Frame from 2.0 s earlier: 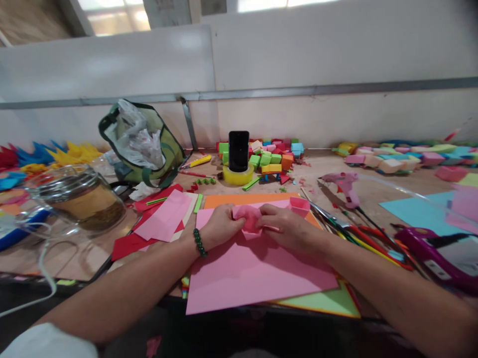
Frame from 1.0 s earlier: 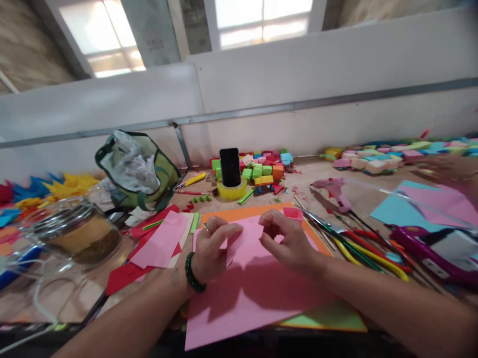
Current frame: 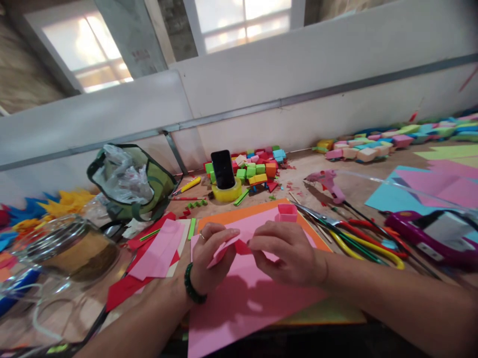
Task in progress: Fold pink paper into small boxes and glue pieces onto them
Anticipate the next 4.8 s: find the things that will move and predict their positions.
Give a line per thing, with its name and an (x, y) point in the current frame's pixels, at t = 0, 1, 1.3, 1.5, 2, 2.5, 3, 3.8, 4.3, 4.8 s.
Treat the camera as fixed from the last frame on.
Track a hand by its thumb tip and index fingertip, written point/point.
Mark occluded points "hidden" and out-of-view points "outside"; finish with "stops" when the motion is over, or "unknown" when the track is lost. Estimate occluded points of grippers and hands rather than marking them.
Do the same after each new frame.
small pink paper box: (238, 247) (236, 253) (240, 245) (242, 244) (242, 242) (242, 241) (242, 236) (239, 244) (242, 250) (244, 246)
left hand: (230, 243)/(236, 232) (234, 252)/(239, 241) (240, 246)/(247, 233) (240, 243)/(248, 242) (237, 244)/(241, 248) (244, 243)/(241, 250) (240, 234)/(245, 236) (244, 244)/(234, 203) (244, 249)/(235, 205) (244, 240)/(247, 249)
right hand: (259, 249)/(248, 251) (258, 249)/(247, 255) (254, 242)/(247, 247) (252, 240)/(243, 241) (249, 238)/(245, 241) (245, 236)/(247, 240) (244, 234)/(246, 231) (243, 246)/(247, 244) (242, 238)/(244, 236) (240, 238)/(243, 240)

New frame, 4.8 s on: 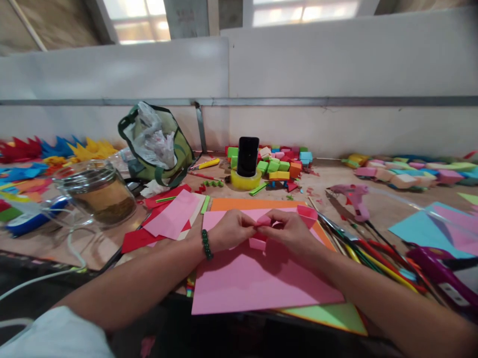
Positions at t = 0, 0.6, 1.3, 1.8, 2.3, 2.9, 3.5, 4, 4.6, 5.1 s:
small pink paper box: (260, 234) (259, 237) (258, 231) (259, 229) (260, 231) (260, 224) (255, 231) stops
left hand: (261, 228)/(260, 237) (253, 230)/(261, 236) (262, 231)/(263, 204) (266, 241)/(263, 202) (268, 243)/(264, 200) (253, 210)/(259, 188) (264, 248)/(270, 214) (267, 243)/(272, 219) (260, 241)/(265, 203) (259, 240)/(267, 207)
right hand: (260, 225)/(261, 228) (260, 227)/(265, 232) (263, 222)/(263, 228) (270, 225)/(264, 225) (270, 225)/(266, 230) (266, 218)/(255, 216) (264, 223)/(255, 224) (263, 222)/(259, 228) (266, 222)/(258, 221) (266, 223)/(259, 226)

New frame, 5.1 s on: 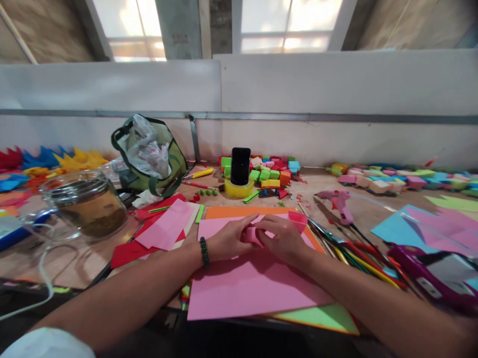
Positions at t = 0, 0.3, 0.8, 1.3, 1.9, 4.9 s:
small pink paper box: (252, 236) (253, 237) (254, 239) (253, 238) (252, 230) (306, 240)
left hand: (253, 247)/(260, 213) (258, 251)/(258, 207) (256, 253)/(266, 218) (256, 249)/(268, 225) (255, 245)/(256, 204) (193, 213)/(185, 203)

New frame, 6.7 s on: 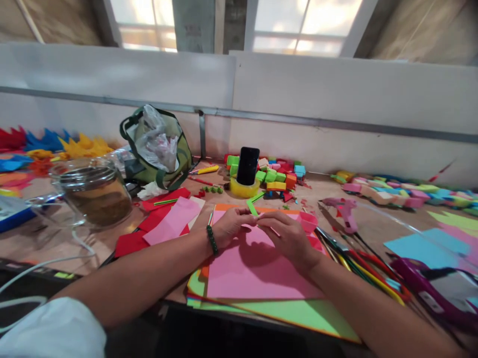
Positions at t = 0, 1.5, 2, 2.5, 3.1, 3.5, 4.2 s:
light green paper strip: (252, 209) (260, 214) (258, 216) (264, 223) (265, 217) stops
left hand: (261, 220)/(254, 219) (264, 223)/(263, 224) (263, 219)/(258, 229) (266, 222)/(259, 235) (269, 229)/(263, 233) stops
right hand: (263, 226)/(256, 226) (260, 220)/(265, 230) (259, 223)/(264, 229) (264, 216)/(266, 228) (263, 217)/(267, 228) (264, 218)/(267, 228) (267, 216)/(269, 227)

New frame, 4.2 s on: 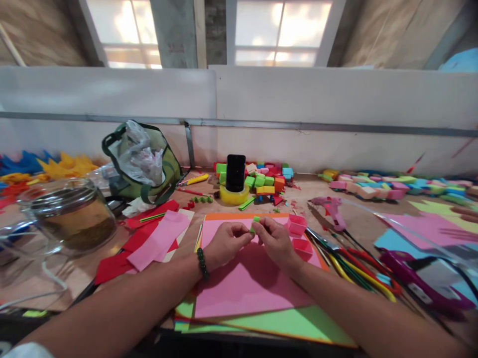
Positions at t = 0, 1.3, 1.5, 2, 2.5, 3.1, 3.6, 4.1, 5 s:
light green paper strip: (255, 223) (256, 221) (256, 222) (256, 223) (256, 221) (251, 224) (250, 225) (250, 229) (247, 230)
left hand: (256, 236)/(250, 243) (255, 231)/(248, 234) (257, 233)/(252, 232) (261, 234)/(254, 242) (261, 233)/(257, 241) (259, 231)/(254, 241) (255, 232)/(254, 241) (250, 235)/(252, 242) (249, 231)/(251, 236)
right hand: (253, 223)/(258, 234) (254, 218)/(258, 233) (255, 218)/(258, 232) (254, 222)/(258, 233) (253, 223)/(257, 234) (250, 228)/(252, 232) (250, 229)/(250, 230) (249, 229)/(250, 233) (253, 228)/(248, 226)

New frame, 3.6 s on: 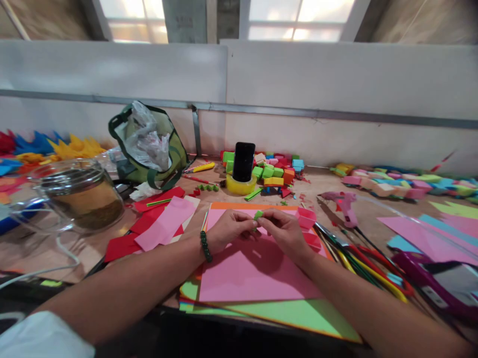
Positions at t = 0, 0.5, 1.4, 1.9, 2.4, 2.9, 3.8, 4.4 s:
left hand: (263, 223)/(261, 232) (258, 225)/(259, 233) (256, 222)/(258, 227) (260, 220)/(255, 220) (262, 223)/(258, 223) (258, 223)/(256, 230) (261, 222)/(255, 226) (263, 222)/(261, 224)

